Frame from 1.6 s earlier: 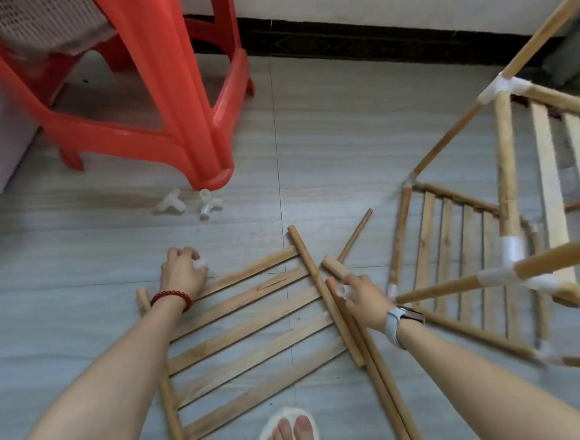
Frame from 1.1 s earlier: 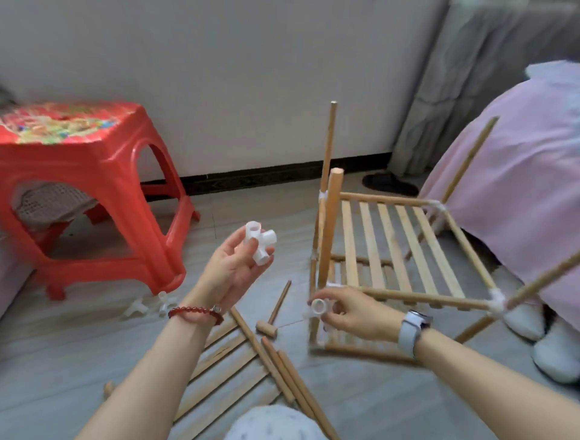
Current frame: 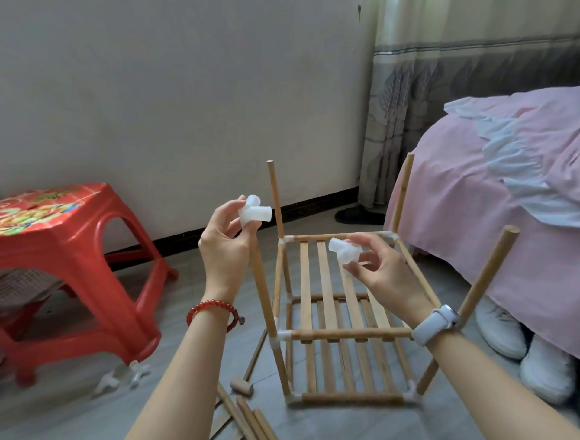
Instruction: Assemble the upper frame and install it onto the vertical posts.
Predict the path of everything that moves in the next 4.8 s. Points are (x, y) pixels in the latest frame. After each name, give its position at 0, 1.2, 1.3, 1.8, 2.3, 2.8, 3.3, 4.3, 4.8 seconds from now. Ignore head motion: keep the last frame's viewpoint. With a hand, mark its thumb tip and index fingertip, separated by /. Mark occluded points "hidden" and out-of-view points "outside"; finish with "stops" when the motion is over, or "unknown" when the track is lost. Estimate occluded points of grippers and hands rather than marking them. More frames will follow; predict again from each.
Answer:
white plastic three-way connector: (254, 211) (259, 219) (258, 219) (260, 222) (252, 218) (267, 221) (273, 218) hidden hidden
white plastic three-way connector: (345, 250) (496, 206) (497, 208) (484, 216) (476, 220) hidden hidden hidden hidden
white plastic three-way connector: (138, 372) (138, 372) (138, 372) (138, 372) (138, 372) (138, 372) (138, 372) (138, 372) (151, 391)
left hand: (255, 220)/(245, 202) (263, 235)/(259, 208) (259, 237)/(259, 209) (258, 240)/(261, 212) (253, 199)/(251, 197) (265, 204)/(265, 195) (265, 195)/(249, 180) (102, 392)/(110, 362) (106, 396)/(107, 389)
right hand: (343, 261)/(345, 236) (507, 218)/(504, 191) (507, 222)/(506, 194) (503, 227)/(500, 198) (473, 192)/(460, 189) (483, 196)/(471, 190) (476, 184)/(466, 174) (160, 368)/(144, 359) (157, 381)/(155, 379)

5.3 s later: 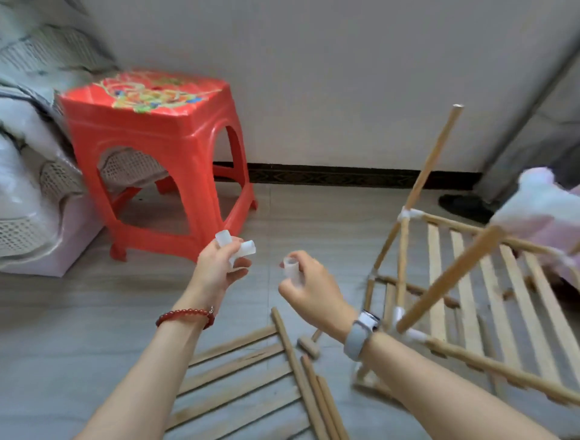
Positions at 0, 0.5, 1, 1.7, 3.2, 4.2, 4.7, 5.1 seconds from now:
white plastic three-way connector: hidden (541, 197) outside outside hidden hidden hidden hidden
white plastic three-way connector: (235, 247) (390, 280) (429, 327) hidden outside outside outside outside
white plastic three-way connector: (292, 269) (501, 307) hidden hidden outside outside outside outside
wooden rack with upright posts: (485, 299) (485, 299) (471, 309) (517, 307) (525, 332) (533, 335) (541, 337) (555, 343)
left hand: (239, 242)/(244, 241) (385, 283)/(401, 280) (429, 313)/(446, 321) outside outside outside outside outside
right hand: (282, 277)/(280, 261) (455, 290)/(465, 288) (573, 385)/(567, 388) outside outside outside outside outside

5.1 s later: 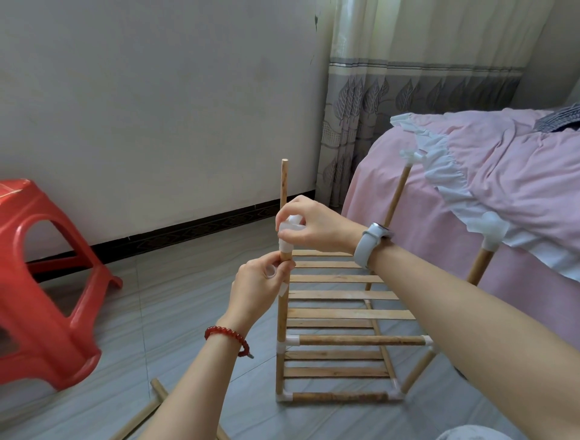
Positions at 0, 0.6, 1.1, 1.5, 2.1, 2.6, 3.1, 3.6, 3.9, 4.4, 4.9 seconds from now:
white plastic three-way connector: (491, 230) (491, 230) (491, 230) (491, 230) (493, 237) (520, 212) (543, 206) (543, 206) (543, 206) (543, 206) (484, 179)
white plastic three-way connector: (412, 157) (412, 157) (412, 157) (412, 157) (414, 158) (389, 154) (392, 155) (392, 155) (392, 155) (392, 155) (339, 151)
white plastic three-way connector: (275, 275) (275, 277) (273, 273) (274, 275) (284, 282) (371, 306) (362, 278) (280, 239) (315, 199) (323, 173) (308, 204)
white plastic three-way connector: (289, 232) (304, 222) (298, 221) (285, 233) (301, 247) (404, 270) (444, 279) (486, 288) (486, 288) (486, 288) (553, 287)
wooden rack with upright posts: (337, 296) (337, 297) (335, 295) (337, 296) (343, 301) (368, 308) (391, 328) (371, 321) (371, 321) (365, 296) (363, 314)
left hand: (291, 261)/(296, 258) (289, 263)/(295, 262) (288, 260)/(294, 259) (290, 263)/(295, 259) (301, 275)/(306, 276) (397, 310)/(400, 303) (386, 276)/(381, 257) (258, 209)/(299, 222) (277, 219)/(270, 206) (299, 205)/(303, 207) (290, 241)/(287, 248)
right hand: (277, 233)/(275, 231) (304, 205)/(300, 215) (283, 217)/(295, 204) (284, 208)/(279, 213) (294, 237)/(276, 229) (377, 240)/(368, 251) (426, 240)/(422, 238) (292, 228)/(289, 230) (323, 198)/(316, 204) (323, 178)/(321, 174) (321, 195)/(310, 181)

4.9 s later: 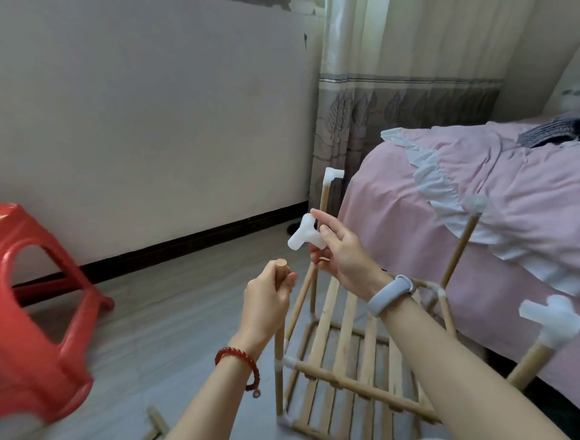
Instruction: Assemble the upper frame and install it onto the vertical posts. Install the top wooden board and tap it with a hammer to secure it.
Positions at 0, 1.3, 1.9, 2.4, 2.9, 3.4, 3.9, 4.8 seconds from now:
white plastic three-way connector: (475, 204) (461, 209) stops
white plastic three-way connector: (333, 175) (322, 181) stops
white plastic three-way connector: (306, 233) (280, 270) (281, 293) (280, 286) (279, 277) stops
wooden rack with upright posts: (367, 345) (366, 345) (355, 360) (359, 349) (353, 326) stops
slatted wooden shelf panel: (156, 426) (156, 426) (156, 426) (156, 426) (156, 426) outside outside outside
left hand: (290, 272)/(288, 280) (284, 282)/(292, 276) (290, 290)/(297, 290) (286, 296)/(292, 289) outside/(143, 432) outside outside (144, 25)/outside
right hand: (320, 226)/(308, 211) (275, 243)/(265, 247) (263, 245)/(268, 255) (255, 251)/(261, 247) (194, 370)/(181, 366) outside (136, 408)/(123, 379) (288, 38)/(311, 20)

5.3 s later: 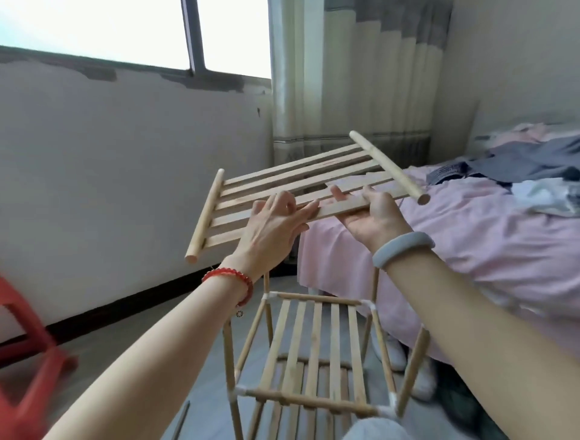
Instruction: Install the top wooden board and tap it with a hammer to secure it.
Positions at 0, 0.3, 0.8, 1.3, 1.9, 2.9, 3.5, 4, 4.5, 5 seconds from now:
white plastic three-way connector: (267, 225) (267, 225) (267, 225) (267, 225) (267, 225) (267, 225) (267, 225) (267, 225) (267, 225) (204, 246)
white plastic three-way connector: (223, 289) (229, 289) (238, 289) (226, 291) (228, 291) (228, 290) (228, 292) (229, 301) (229, 301) (267, 340)
white plastic three-way connector: hidden hidden hidden (428, 311) (428, 311) (428, 311) (428, 311) (428, 311) (428, 311) (394, 286)
wooden rack with upright posts: (317, 354) (317, 354) (322, 363) (315, 362) (315, 363) (314, 360) (313, 359) (306, 355) (306, 355) (302, 377)
slatted wooden shelf panel: (299, 191) (348, 214) (336, 238) (315, 249) (322, 249) (320, 251) (319, 251) (314, 255) (311, 258) (262, 275)
left hand: (301, 227)/(313, 203) (246, 247)/(249, 231) (230, 276)/(243, 276) (216, 276)/(227, 274) (216, 276)/(231, 275) (217, 274)/(229, 272) (221, 272)/(236, 280) (240, 261)/(238, 283) (236, 271)/(247, 274) (239, 304)/(230, 299)
right hand: (359, 185)/(352, 183) (393, 231)/(399, 224) (380, 250)/(378, 240) (367, 258)/(365, 248) (372, 259)/(368, 250) (371, 266)/(369, 257) (368, 266)/(365, 256) (366, 271)/(362, 263) (341, 274)/(337, 271) (296, 281)/(287, 283)

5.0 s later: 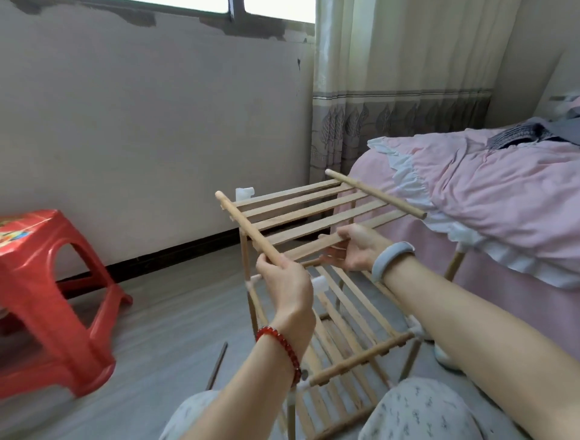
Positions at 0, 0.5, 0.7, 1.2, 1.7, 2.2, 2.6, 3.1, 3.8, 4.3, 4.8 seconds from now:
white plastic three-way connector: (244, 194) (252, 215) (252, 215) (252, 215) (252, 215) (252, 215) (252, 215) (252, 215) (252, 215) (264, 227) (239, 246)
white plastic three-way connector: (317, 286) (359, 294) (359, 294) (359, 294) (383, 281) (398, 275) (413, 273) (429, 273) (451, 273) stops
white plastic three-way connector: (464, 239) (454, 214) stops
wooden rack with upright posts: (340, 327) (329, 335) (329, 335) (329, 335) (331, 345) (333, 329) (346, 321) (348, 321) (348, 321) (340, 322) (328, 334)
slatted wooden shelf panel: (313, 220) (323, 236) (323, 231) (319, 239) (309, 228) (314, 224) (346, 226) (348, 225) (340, 257) (332, 266) (343, 277)
left hand: (281, 253)/(270, 248) (287, 267)/(271, 245) (297, 278)/(307, 261) (306, 276)/(323, 264) (309, 271)/(328, 257) (327, 261)/(346, 248) (347, 266)/(364, 255) (353, 264)/(370, 252) (364, 268)/(365, 234) (251, 219)/(257, 222) (234, 235)/(233, 223)
right hand: (336, 235)/(327, 237) (346, 247)/(335, 248) (349, 241)/(338, 250) (383, 244)/(368, 259) (396, 257)/(389, 249) (394, 254)/(381, 250) (406, 246)/(388, 248) (402, 238)/(385, 241) (372, 263)/(375, 272) (324, 260)/(332, 259) (268, 271)/(272, 265)

